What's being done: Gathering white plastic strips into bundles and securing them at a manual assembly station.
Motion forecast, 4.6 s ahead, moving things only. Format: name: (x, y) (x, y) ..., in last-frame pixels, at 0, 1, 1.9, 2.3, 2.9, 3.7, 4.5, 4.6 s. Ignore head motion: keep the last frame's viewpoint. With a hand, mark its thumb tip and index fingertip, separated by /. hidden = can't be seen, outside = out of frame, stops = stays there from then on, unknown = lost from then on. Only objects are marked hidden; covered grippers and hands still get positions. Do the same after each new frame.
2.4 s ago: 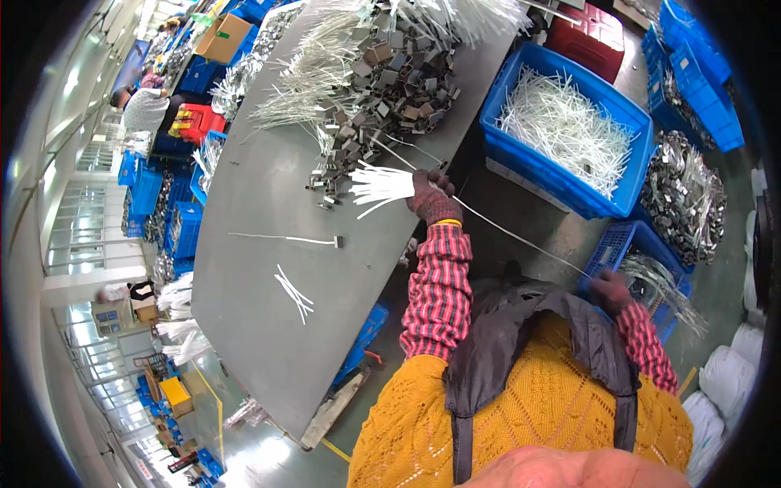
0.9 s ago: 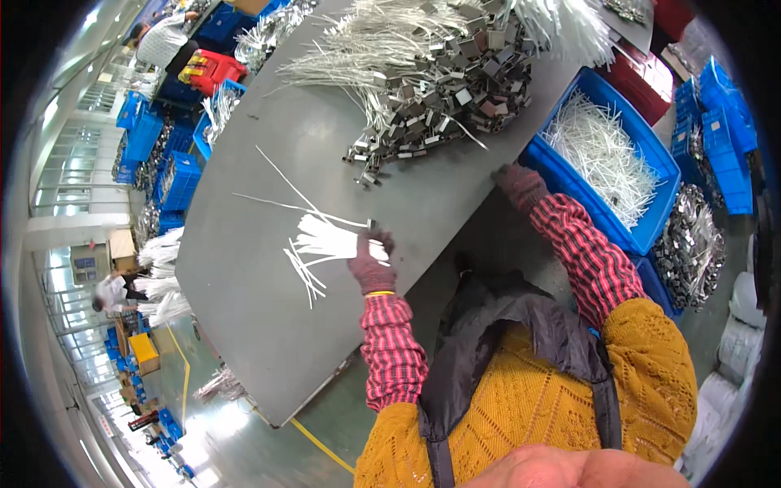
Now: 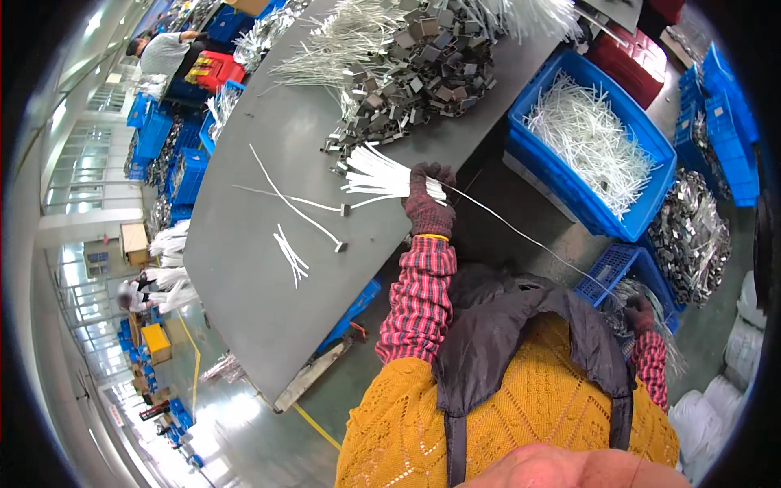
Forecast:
bundle of white plastic strips: (390, 179) (306, 215) (400, 170) (364, 180) (340, 178) (396, 155) (370, 175) (367, 177)
white wire with metal clip: (494, 213) (295, 175) stops
white wire with metal clip: hidden hidden (507, 209) (469, 202) (276, 162) (288, 161) stops
white wire with metal clip: hidden hidden hidden hidden hidden (414, 148) (466, 202) (379, 177)
left hand: (419, 168)/(426, 167) (332, 216)/(338, 220) (432, 159)/(439, 159) (391, 166)/(399, 164) (364, 195)/(369, 201) (434, 148)/(441, 151) (391, 165)/(399, 164) (401, 174)/(408, 173)
right hand: (626, 311)/(628, 301) (413, 127)/(426, 109) (624, 301)/(625, 292) (625, 291)/(626, 280) (383, 183)/(386, 160) (499, 217)/(500, 206) (612, 280)/(612, 272) (533, 236)/(531, 214)

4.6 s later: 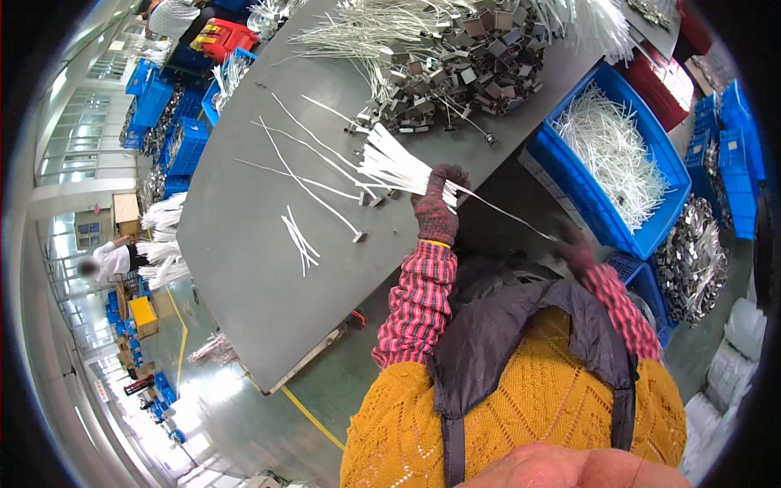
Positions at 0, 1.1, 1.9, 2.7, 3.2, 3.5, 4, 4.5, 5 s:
bundle of white plastic strips: (403, 167) (431, 147) (391, 172) (311, 206) (302, 206) (313, 183) (309, 194) (378, 173) (433, 160)
white wire with metal clip: (433, 174) (321, 143) (321, 143) hidden hidden hidden hidden hidden hidden
white wire with metal clip: hidden (468, 149) (501, 216) (414, 216) (390, 208) (394, 201) (321, 157) hidden hidden
white wire with metal clip: hidden hidden hidden hidden hidden hidden hidden (459, 114) (526, 209)
left hand: (440, 169)/(446, 167) (467, 149)/(471, 152) (423, 158)/(432, 157) (334, 185)/(339, 183) (337, 180)/(343, 181) (339, 173)/(348, 167) (345, 193)/(350, 199) (415, 172)/(421, 174) (465, 154)/(471, 155)
right hand: (557, 245)/(557, 222) (518, 232)/(514, 226) (620, 287)/(622, 276) (600, 250)/(600, 242) (546, 250)/(543, 241) (556, 256)/(552, 248) (423, 174)/(430, 148) (480, 164)/(484, 157) (618, 306)/(619, 297)

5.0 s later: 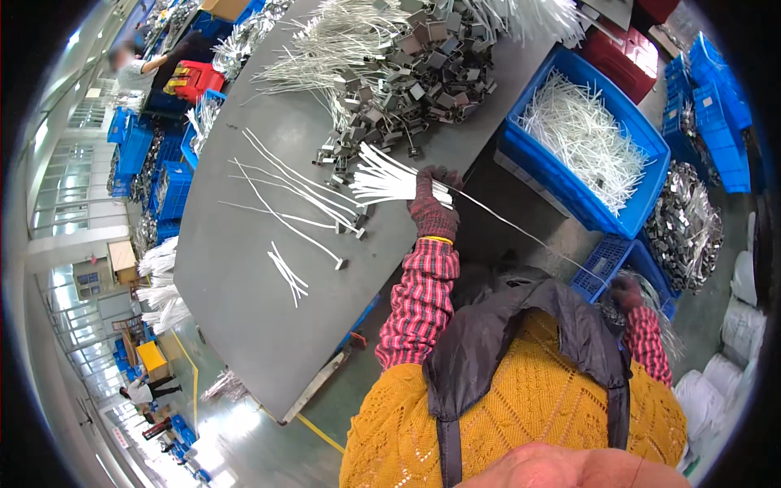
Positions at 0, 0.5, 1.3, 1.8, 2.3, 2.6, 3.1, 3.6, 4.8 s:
bundle of white plastic strips: (395, 182) (350, 200) (307, 230) (403, 172) (390, 181) (370, 190) (294, 231) (330, 213) (387, 164)
white wire with metal clip: (494, 213) (449, 210) (304, 172) hidden hidden hidden hidden hidden hidden
white wire with metal clip: hidden hidden hidden (434, 167) (505, 218) (474, 214) (389, 228) (345, 204) hidden
left hand: (426, 170)/(432, 170) (375, 186)/(383, 182) (338, 222)/(341, 219) (439, 167)/(443, 172) (423, 166)/(431, 165) (397, 178)/(404, 174) (315, 211)/(322, 208) (365, 205)/(370, 203) (427, 157)/(431, 158)
right hand: (611, 289)/(610, 280) (612, 281)/(611, 273) (426, 160)/(427, 153) (505, 252)/(499, 240) (632, 299)/(632, 286) (621, 280)/(619, 267) (596, 242)/(593, 233) (469, 225)/(467, 201) (522, 252)/(520, 241)

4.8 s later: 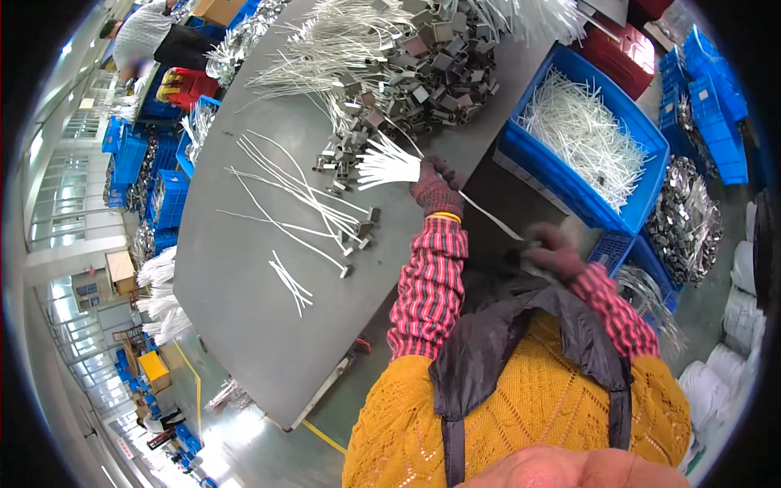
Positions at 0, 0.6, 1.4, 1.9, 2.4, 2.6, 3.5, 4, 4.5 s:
bundle of white plastic strips: (394, 166) (365, 193) (296, 230) (406, 174) (389, 180) (362, 187) (298, 237) (289, 247) (335, 221)
white wire with metal clip: (451, 188) (476, 207) (303, 175) hidden hidden hidden hidden hidden hidden
white wire with metal clip: hidden (400, 126) (422, 148) (435, 163) (499, 206) (477, 204) (299, 173) hidden hidden
left hand: (434, 158)/(439, 160) (398, 173)/(407, 171) (330, 227)/(338, 227) (437, 177)/(442, 179) (419, 166)/(427, 164) (395, 170)/(402, 169) (328, 235)/(339, 235) (307, 261)/(305, 267) (367, 229)/(370, 225)
right hand: (532, 255)/(529, 243) (633, 297)/(635, 287) (417, 186)/(410, 161) (481, 250)/(473, 241) (632, 292)/(632, 283) (636, 284)/(635, 275) (370, 213)/(368, 189) (346, 191)/(348, 180) (381, 253)/(378, 238)

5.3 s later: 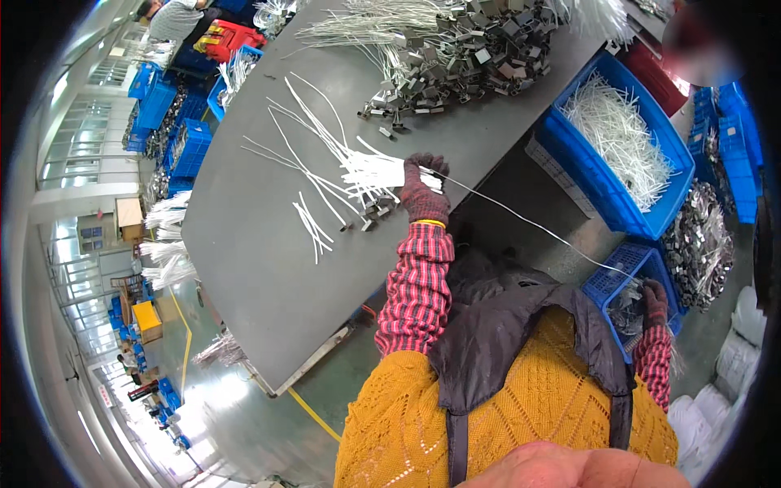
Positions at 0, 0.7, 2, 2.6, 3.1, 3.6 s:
bundle of white plastic strips: (382, 172) (389, 169) (419, 135) (393, 149) (334, 173) (437, 138)
white wire with metal clip: (486, 198) (349, 147) hidden hidden hidden hidden
white wire with metal clip: hidden hidden (507, 191) (416, 152) (346, 131) (346, 131)
left hand: (411, 157)/(422, 155) (422, 175)/(430, 173) (446, 131)/(457, 132) (425, 151)/(434, 151) (365, 179)/(370, 181) (470, 143)/(478, 146)
right hand: (646, 288)/(646, 281) (450, 195)/(458, 168) (621, 318)/(623, 309) (552, 232)/(552, 210) (439, 94)/(446, 78) (498, 220)/(491, 212)

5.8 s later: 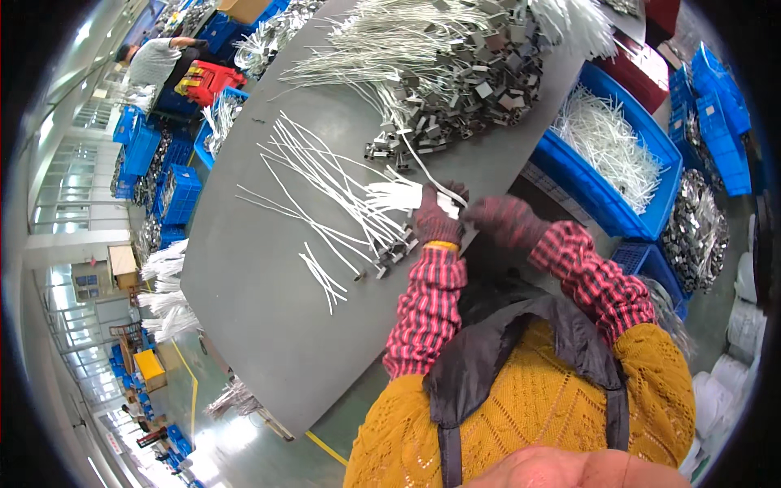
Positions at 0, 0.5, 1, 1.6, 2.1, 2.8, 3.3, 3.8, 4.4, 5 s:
bundle of white plastic strips: (400, 196) (401, 193) (370, 201) (400, 202) (343, 210) (401, 209) (389, 210) (372, 214) (348, 211) (399, 193)
white wire with metal clip: (417, 159) (502, 216) (475, 215) (375, 179) (350, 168) hidden hidden hidden hidden hidden
white wire with metal clip: hidden hidden hidden hidden hidden (423, 177) (484, 227) (464, 224) (344, 171) hidden
left hand: (444, 187)/(448, 189) (428, 177)/(439, 174) (398, 180)/(409, 177) (435, 201)/(448, 201) (370, 228)/(368, 235) (431, 210)/(438, 213) (416, 193)/(425, 190) (400, 198)/(410, 195) (384, 223)/(377, 232) (434, 195)/(443, 198)
right hand: (477, 228)/(472, 214) (628, 296)/(628, 291) (633, 286)/(632, 281) (470, 223)/(469, 198) (424, 226)/(418, 204) (455, 257)/(448, 250) (631, 299)/(629, 292) (622, 282)/(621, 272) (403, 170)/(398, 148) (451, 236)/(443, 222)

